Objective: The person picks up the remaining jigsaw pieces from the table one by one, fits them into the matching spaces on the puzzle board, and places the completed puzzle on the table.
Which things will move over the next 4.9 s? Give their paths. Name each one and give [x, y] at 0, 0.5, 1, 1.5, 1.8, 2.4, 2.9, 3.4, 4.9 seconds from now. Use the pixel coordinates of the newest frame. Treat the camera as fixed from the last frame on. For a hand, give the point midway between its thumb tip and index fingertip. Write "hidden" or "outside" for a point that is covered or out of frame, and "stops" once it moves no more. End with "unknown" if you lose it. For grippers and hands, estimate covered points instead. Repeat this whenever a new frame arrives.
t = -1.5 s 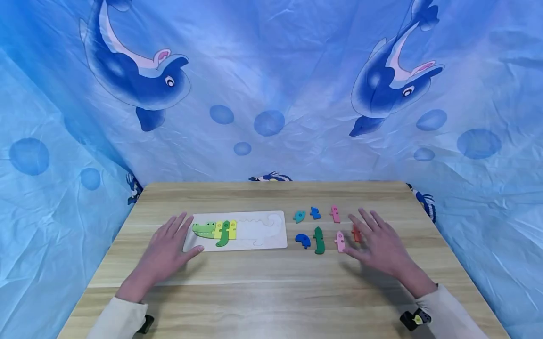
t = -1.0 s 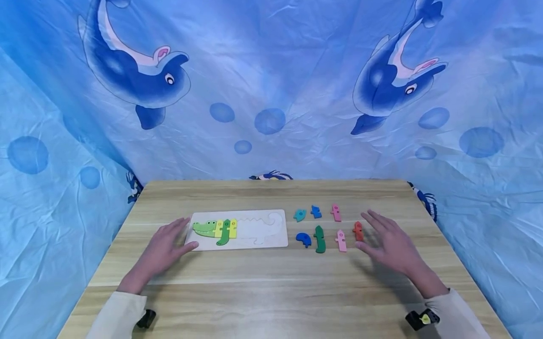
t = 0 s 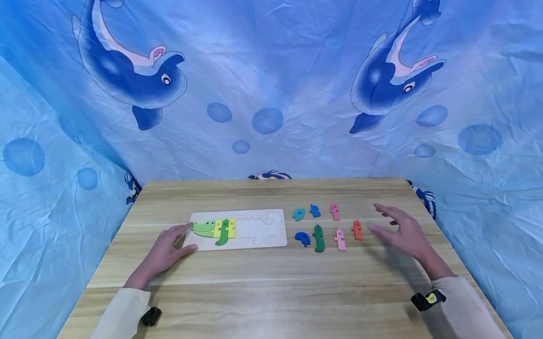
orange puzzle piece: [357, 231] [357, 231] [357, 231] [357, 231] [357, 230] [359, 229] [359, 221] [344, 210] [277, 205]
right hand: [370, 216] [365, 218] [360, 224] [356, 229] [355, 232] [355, 233] [355, 223] [341, 213] [271, 206]

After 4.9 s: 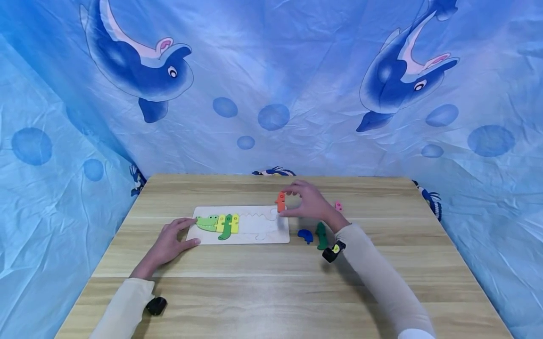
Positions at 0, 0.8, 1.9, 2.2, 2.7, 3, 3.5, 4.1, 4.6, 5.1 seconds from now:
orange puzzle piece: [281, 202] [257, 211] [243, 222] stops
right hand: [275, 204] [250, 213] [236, 224] [235, 225] [235, 225] [235, 225] [235, 227] [242, 211] [262, 206] [296, 205]

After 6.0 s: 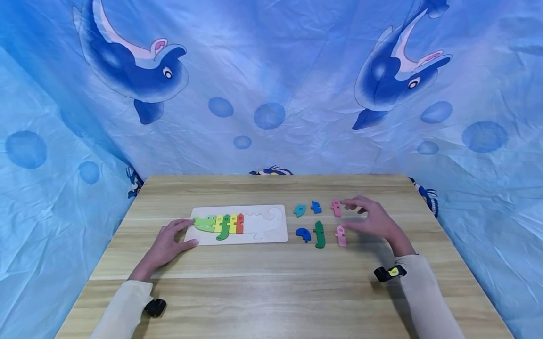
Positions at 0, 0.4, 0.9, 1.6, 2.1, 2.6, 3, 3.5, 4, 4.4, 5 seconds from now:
light pink puzzle piece: [341, 236] [341, 236] [341, 236] [341, 236] [341, 236] [341, 236] [343, 235] [342, 230] [335, 220] [326, 214] [306, 207]
right hand: [339, 214] [340, 223] [338, 232] [337, 237] [337, 238] [337, 239] [337, 238] [338, 232] [331, 222] [321, 216] [300, 209]

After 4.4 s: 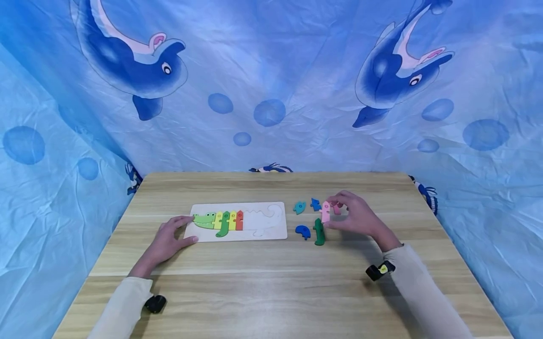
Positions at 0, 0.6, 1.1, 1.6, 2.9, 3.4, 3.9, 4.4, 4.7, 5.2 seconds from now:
light pink puzzle piece: [326, 212] [306, 204] [285, 201] [268, 205] [248, 218] stops
right hand: [320, 214] [300, 207] [280, 203] [261, 207] [241, 219] [240, 221] [240, 223] [240, 223] [241, 222] [251, 210]

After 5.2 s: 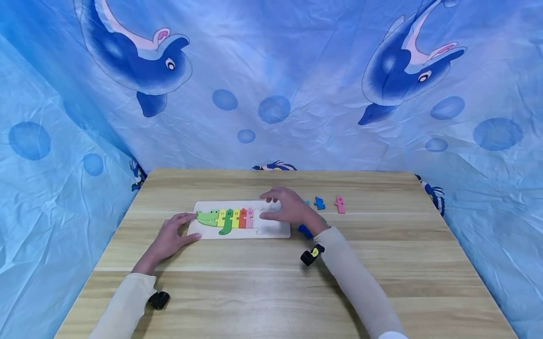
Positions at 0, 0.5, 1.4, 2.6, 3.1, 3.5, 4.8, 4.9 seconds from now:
right hand: [255, 208] [286, 197] [331, 187] [339, 202] [338, 204] [337, 205] [335, 202] [332, 201]

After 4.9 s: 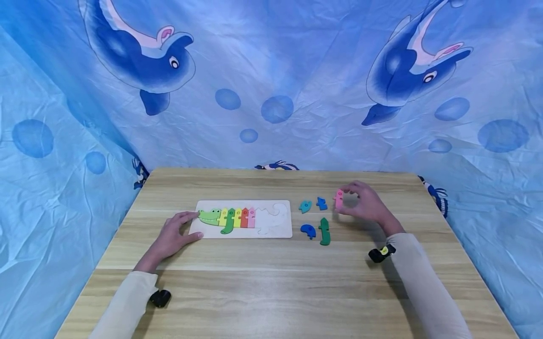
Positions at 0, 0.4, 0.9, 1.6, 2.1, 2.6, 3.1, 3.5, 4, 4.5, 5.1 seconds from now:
dark pink puzzle piece: [339, 200] [328, 196] [315, 194] [289, 196] [274, 204] [263, 211] [260, 216] stops
right hand: [335, 201] [324, 197] [310, 195] [284, 197] [267, 207] [255, 214] [253, 218] stops

